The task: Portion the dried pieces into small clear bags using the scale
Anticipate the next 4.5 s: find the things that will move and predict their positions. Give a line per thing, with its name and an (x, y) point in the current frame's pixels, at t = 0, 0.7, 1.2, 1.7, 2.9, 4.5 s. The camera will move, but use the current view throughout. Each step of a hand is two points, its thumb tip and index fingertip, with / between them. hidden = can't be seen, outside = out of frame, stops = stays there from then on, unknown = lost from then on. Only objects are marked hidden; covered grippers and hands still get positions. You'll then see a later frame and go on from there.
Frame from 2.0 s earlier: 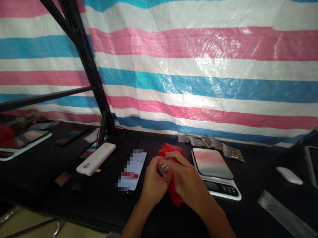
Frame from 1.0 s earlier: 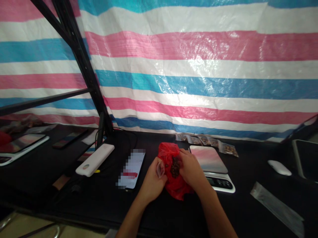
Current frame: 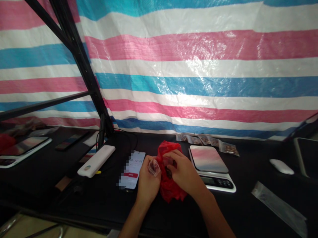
red plastic bag of dried pieces: (169, 173) (168, 173) (169, 172) (167, 167) (170, 170) (172, 166)
small clear scoop cup: (168, 162) (168, 162) (175, 158) (173, 166) (170, 163) (179, 168)
small clear zip bag: (155, 169) (147, 164) (145, 165) (157, 179) (158, 171) (144, 176)
left hand: (161, 166)/(159, 164) (157, 166)/(150, 165) (154, 162)/(148, 164) (162, 181)/(160, 176) (160, 168)/(162, 169) (156, 165)/(144, 167)
right hand: (172, 166)/(161, 159) (169, 166)/(161, 158) (180, 164)/(171, 157) (183, 172)/(169, 166) (173, 168)/(168, 160) (185, 172)/(178, 167)

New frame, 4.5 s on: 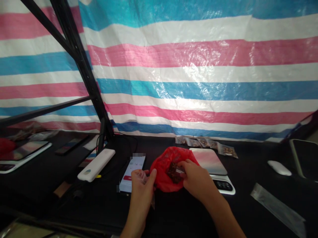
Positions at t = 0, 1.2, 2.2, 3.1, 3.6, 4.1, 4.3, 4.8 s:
red plastic bag of dried pieces: (171, 169) (167, 165) (171, 158) (167, 162) stops
small clear scoop cup: (178, 171) (171, 174) (160, 169) (172, 169) (172, 173) (167, 163) (160, 168) (158, 168)
small clear zip bag: (145, 180) (154, 187) (157, 176) (153, 183) (153, 185) (152, 175) (155, 175) (155, 173)
left hand: (156, 169)/(144, 170) (161, 177)/(156, 170) (161, 170)/(162, 169) (163, 178)/(158, 177) (161, 177)/(155, 170) (162, 169)/(160, 168) (163, 170)/(161, 165) (165, 168)/(163, 166)
right hand: (185, 175)/(177, 170) (177, 181)/(164, 174) (171, 173)/(151, 165) (177, 172)/(167, 166) (178, 179)/(164, 173) (171, 167)/(164, 158) (167, 168)/(156, 164) (167, 166)/(153, 162)

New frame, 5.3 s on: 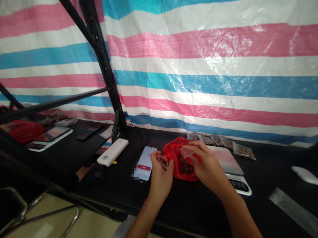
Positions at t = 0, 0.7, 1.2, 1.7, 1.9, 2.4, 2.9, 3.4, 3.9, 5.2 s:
small clear scoop cup: (186, 153) (186, 168) (186, 165) stops
small clear zip bag: (162, 163) (171, 168) (190, 161) (220, 160) (222, 160) (222, 160) (222, 160) (217, 158) (197, 169) (184, 162)
left hand: (170, 158)/(162, 153) (177, 164)/(168, 155) (193, 167)/(181, 149) (186, 165)/(187, 155) (192, 171)/(200, 171) (195, 177)/(204, 180) (203, 180)/(213, 185) (203, 181)/(209, 174) (209, 180)/(191, 159) (191, 162)/(188, 162)
right hand: (191, 154)/(180, 148) (182, 171)/(180, 167) (204, 154)/(200, 155) (235, 154)/(231, 152) (245, 155)/(240, 154) (257, 159)/(250, 157) (248, 158)/(240, 155) (235, 152)/(229, 153) (199, 152)/(198, 151) (191, 152)/(185, 152)

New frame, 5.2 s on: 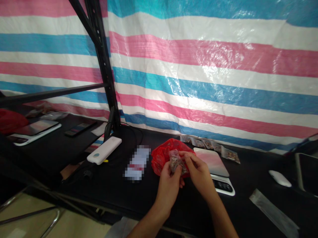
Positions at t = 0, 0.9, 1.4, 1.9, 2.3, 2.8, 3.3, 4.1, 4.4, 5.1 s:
small clear zip bag: (177, 163) (181, 159) (210, 160) (209, 161) (209, 161) (209, 161) (208, 154) (176, 168) (172, 166) (190, 171)
left hand: (183, 163)/(180, 163) (181, 170)/(175, 150) (186, 172)/(185, 158) (188, 179)/(192, 180) (189, 179)/(193, 181) (196, 181)/(202, 187) (198, 173)/(194, 159) (175, 158)/(176, 159) (172, 156)/(173, 159) (189, 165)/(187, 166)
right hand: (184, 153)/(178, 153) (189, 153)/(189, 149) (224, 156)/(226, 157) (245, 165)/(245, 160) (241, 164)/(240, 159) (229, 160)/(227, 156) (221, 155)/(218, 155) (180, 158)/(181, 154) (174, 158)/(175, 152) (192, 163)/(194, 154)

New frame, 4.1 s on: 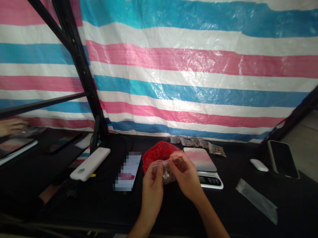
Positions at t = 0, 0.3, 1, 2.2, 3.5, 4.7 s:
small clear zip bag: (166, 172) (161, 170) (180, 173) (227, 156) (222, 157) (222, 157)
small clear zip bag: (257, 200) (257, 200) (257, 200) (257, 200) (252, 196) (176, 180)
left hand: (163, 162)/(165, 163) (160, 161)/(163, 163) (177, 167)/(176, 168) (181, 171)/(184, 175) (206, 200)/(212, 205) (178, 188)/(170, 160)
right hand: (168, 161)/(169, 157) (163, 162)/(164, 155) (180, 164)/(181, 156) (231, 153)/(237, 151) (240, 176)/(237, 172) (177, 185)/(172, 165)

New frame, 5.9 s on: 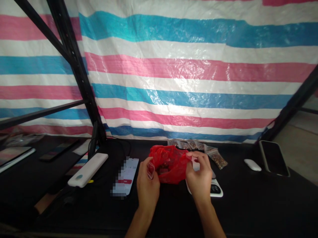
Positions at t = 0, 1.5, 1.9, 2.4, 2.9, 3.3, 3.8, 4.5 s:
red plastic bag of dried pieces: (170, 164) (165, 167) (159, 166) (156, 166) (156, 166) (156, 166) (156, 166) (160, 171)
small clear scoop cup: hidden (162, 173) (162, 166) (156, 164) (152, 169) (152, 171) (155, 172) (160, 165)
small clear zip bag: (151, 171) (145, 179) (138, 171) (149, 171) (151, 175) (149, 177) (126, 180) (144, 174)
left hand: (152, 172)/(153, 159) (150, 166)/(148, 162) (148, 163)/(134, 156) (154, 167)/(151, 161) (159, 174)/(150, 158) (157, 174)/(150, 158) (134, 172)/(131, 169) (153, 174)/(144, 170)
right hand: (191, 159)/(186, 156) (166, 178)/(159, 169) (166, 171)/(162, 162) (162, 167)/(155, 159) (160, 169)/(150, 162) (157, 170)/(149, 166) (161, 173)/(150, 171) (167, 168)/(156, 165)

